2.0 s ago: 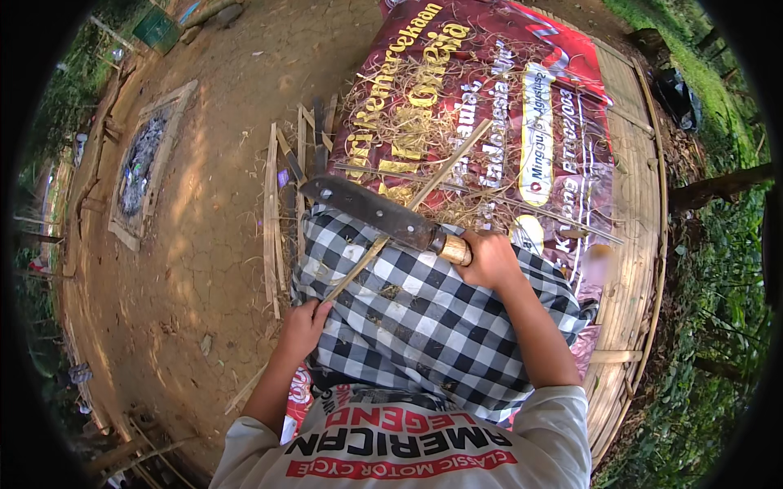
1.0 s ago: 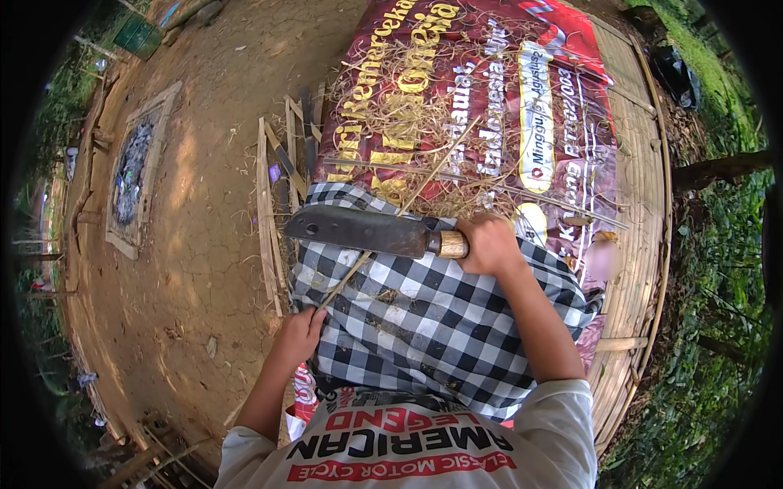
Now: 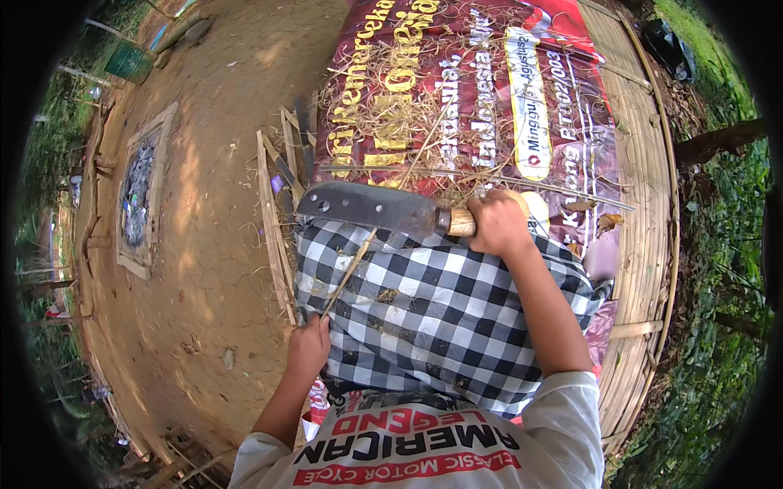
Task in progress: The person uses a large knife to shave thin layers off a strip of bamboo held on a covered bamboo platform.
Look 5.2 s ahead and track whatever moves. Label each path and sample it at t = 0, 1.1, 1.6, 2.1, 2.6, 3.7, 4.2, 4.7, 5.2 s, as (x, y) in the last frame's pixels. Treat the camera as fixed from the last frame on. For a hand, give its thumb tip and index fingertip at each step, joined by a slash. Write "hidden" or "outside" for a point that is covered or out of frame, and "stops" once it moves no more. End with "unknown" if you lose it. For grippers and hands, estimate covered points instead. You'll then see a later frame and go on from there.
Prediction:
large knife with wooden handle: (398, 210) (371, 223) (387, 195) (395, 177) (418, 165) (436, 149) (458, 148) (468, 145) (479, 138)
long thin bamboo strip: (365, 247) (354, 253) (361, 239) (364, 234) (367, 234) (375, 225) (383, 224) (390, 221) (393, 218)
right hand: (477, 227)/(479, 212) (454, 242)/(454, 232) (462, 237)/(466, 225) (467, 230)/(469, 218) (475, 223)/(482, 211) (491, 208)/(498, 197) (515, 202)/(519, 193) (512, 200)/(517, 192) (524, 196)/(534, 181)

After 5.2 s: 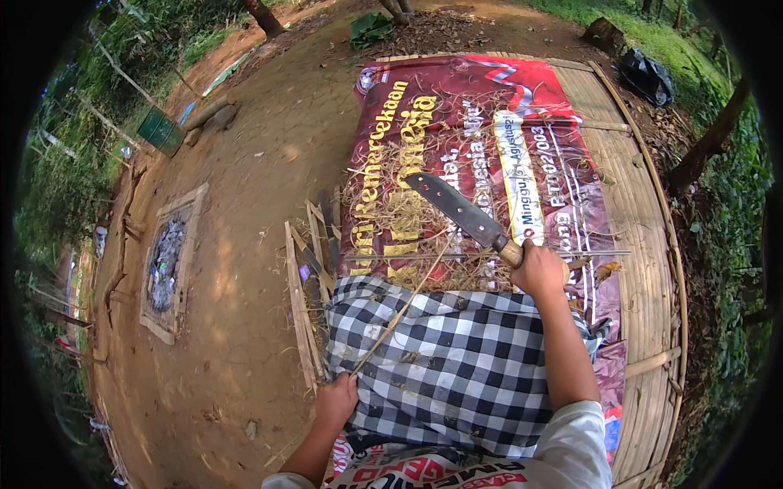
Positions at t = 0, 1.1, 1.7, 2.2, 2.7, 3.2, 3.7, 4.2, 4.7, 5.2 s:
large knife with wooden handle: (475, 222) (475, 223) (496, 221) (529, 199) (547, 202) (546, 205) (544, 203) (546, 199) (520, 204) (532, 205)
long thin bamboo strip: (410, 300) (405, 304) (383, 325) (379, 286) (418, 245) (442, 245) (428, 242) (457, 252) (477, 261) (478, 282)
left hand: (353, 378)/(348, 384) (354, 378)/(348, 385) (355, 370)/(354, 378) (362, 326)/(351, 331) (375, 301)/(390, 319) (403, 304)/(413, 319) (397, 303)/(411, 323) (429, 296)/(442, 317) (464, 294)/(463, 310) (475, 328)/(462, 320)
right hand: (518, 266)/(525, 251) (518, 267)/(526, 240) (515, 270)/(537, 246) (530, 255)/(552, 236) (527, 246)/(543, 238) (525, 249)/(540, 240) (520, 246)/(537, 240) (511, 249)/(522, 244) (477, 274)/(491, 267) (483, 273)/(495, 262)

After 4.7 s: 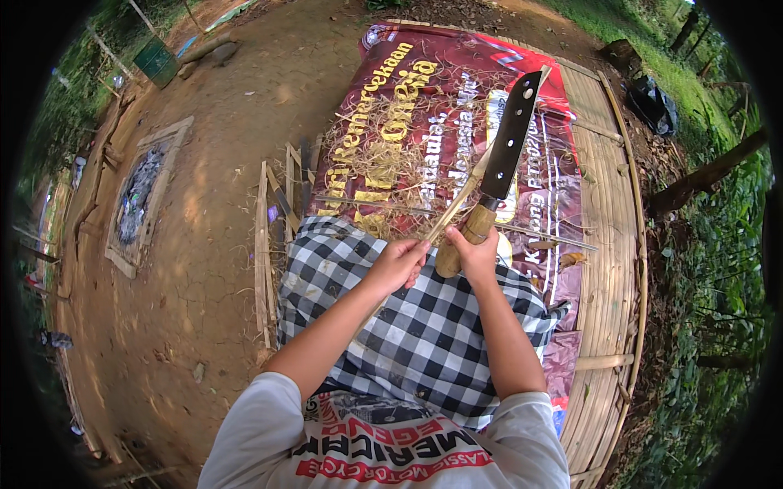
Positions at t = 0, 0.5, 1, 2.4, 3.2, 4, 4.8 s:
large knife with wooden handle: (500, 169) (512, 173) (531, 177) (429, 188) (375, 235) stops
long thin bamboo strip: (448, 215) (445, 237) (443, 250) (390, 252) (368, 294) (361, 291) (382, 282)
left hand: (429, 246)/(426, 262) (435, 283)/(423, 273) (341, 368)/(327, 354) (298, 349)/(291, 349) (245, 362)/(226, 328) (257, 345)/(254, 338) (333, 321)/(316, 314)
right hand: (446, 228)/(461, 225) (451, 228)/(465, 220) (468, 223)/(479, 216) (432, 249)/(442, 241) (412, 275)/(419, 254) stops

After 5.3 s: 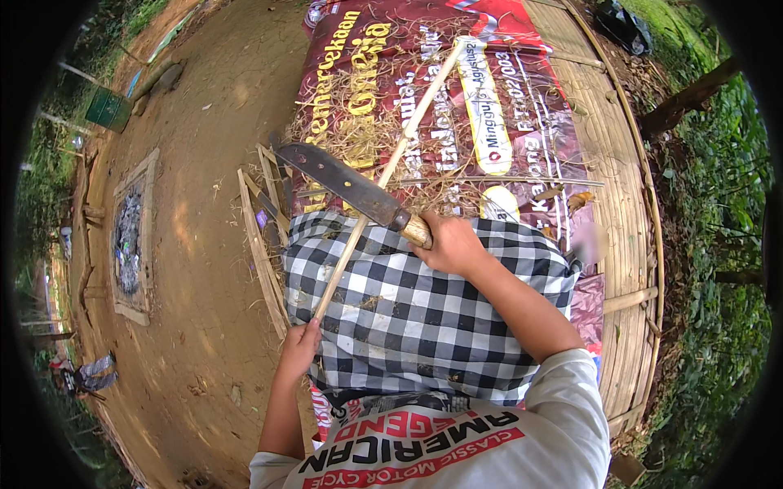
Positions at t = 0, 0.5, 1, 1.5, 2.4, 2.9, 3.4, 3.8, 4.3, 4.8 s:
large knife with wooden handle: (369, 199) (342, 256) (359, 255) (385, 229) (385, 229) (416, 199) (426, 194) (400, 234) (431, 202) (434, 195)
long thin bamboo strip: (361, 225) (366, 220) (369, 213) (379, 190) (391, 196) (385, 215) (392, 212) (402, 199) (393, 216) (400, 210)
left hand: (314, 319)/(317, 344) (324, 320)/(324, 337) (323, 320)/(323, 335) (323, 319)/(323, 331) (326, 321)/(325, 334) stops
right hand: (412, 246)/(423, 223) (386, 286)/(411, 261) (398, 286)/(428, 263) (416, 264)/(450, 249) (417, 265)/(450, 248) (441, 240)/(475, 231) (449, 232)/(485, 224) (440, 269)/(471, 250) (458, 245)/(490, 233) (459, 240)/(492, 232)

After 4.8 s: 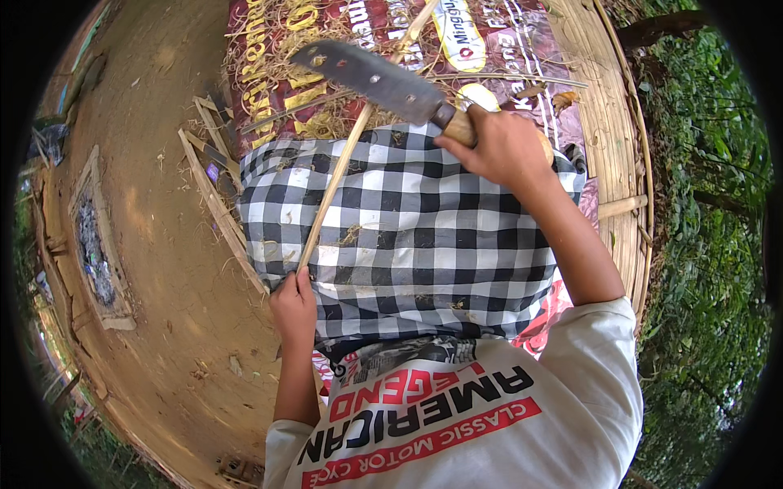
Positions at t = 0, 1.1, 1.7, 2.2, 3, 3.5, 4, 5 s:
large knife with wooden handle: (405, 93) (417, 111) (391, 167) (551, 39) (343, 180) (318, 229) (356, 196) (317, 209)
long thin bamboo strip: (362, 120) (370, 135) (373, 125) (375, 117) (348, 128) (332, 158) (344, 149) (332, 146)
left hand: (305, 269)/(304, 285) (301, 277)/(300, 292) (299, 283)/(299, 297) (297, 286)/(299, 303) (294, 294)/(299, 313) (297, 287)/(301, 310) (300, 285)/(302, 311) (300, 280)/(302, 307)
right hand: (444, 141)/(480, 130) (455, 170)/(493, 153) (451, 193)/(487, 162) (570, 121)/(596, 131) (397, 223)/(424, 197) (371, 255)/(400, 220) (413, 212)/(439, 176) (370, 219)/(395, 183)

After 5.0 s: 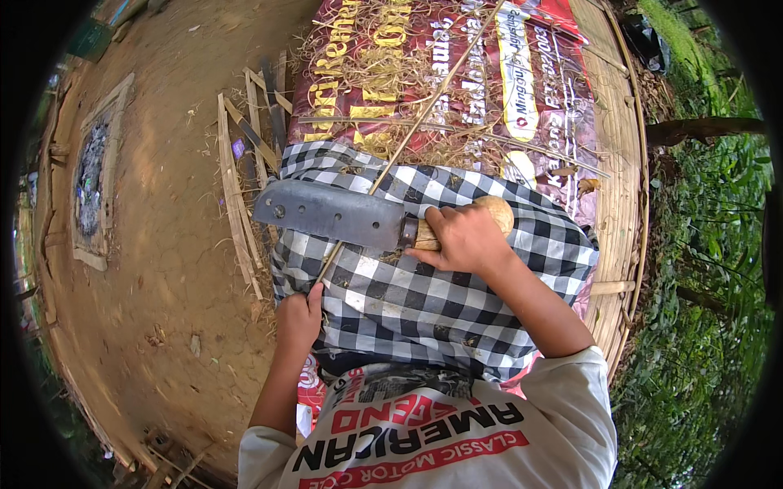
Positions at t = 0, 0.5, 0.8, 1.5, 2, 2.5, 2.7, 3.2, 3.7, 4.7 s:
large knife with wooden handle: (367, 221) (399, 157) (466, 120) (497, 109) (518, 112) (474, 177) (410, 216) (451, 195) (463, 196) (456, 188)
long thin bamboo strip: (388, 167) (374, 182) (398, 160) (393, 151) (403, 150) (408, 155) (414, 161) (415, 173) (420, 167) (409, 169)
right hand: (415, 245)/(444, 220) (429, 215)/(456, 203) (479, 180)/(504, 171) (497, 176)/(525, 177) (523, 171)/(549, 178) (482, 265)/(497, 234) (431, 307)/(433, 273) (449, 270)/(448, 255) (464, 276)/(463, 257) (459, 274)/(458, 257)

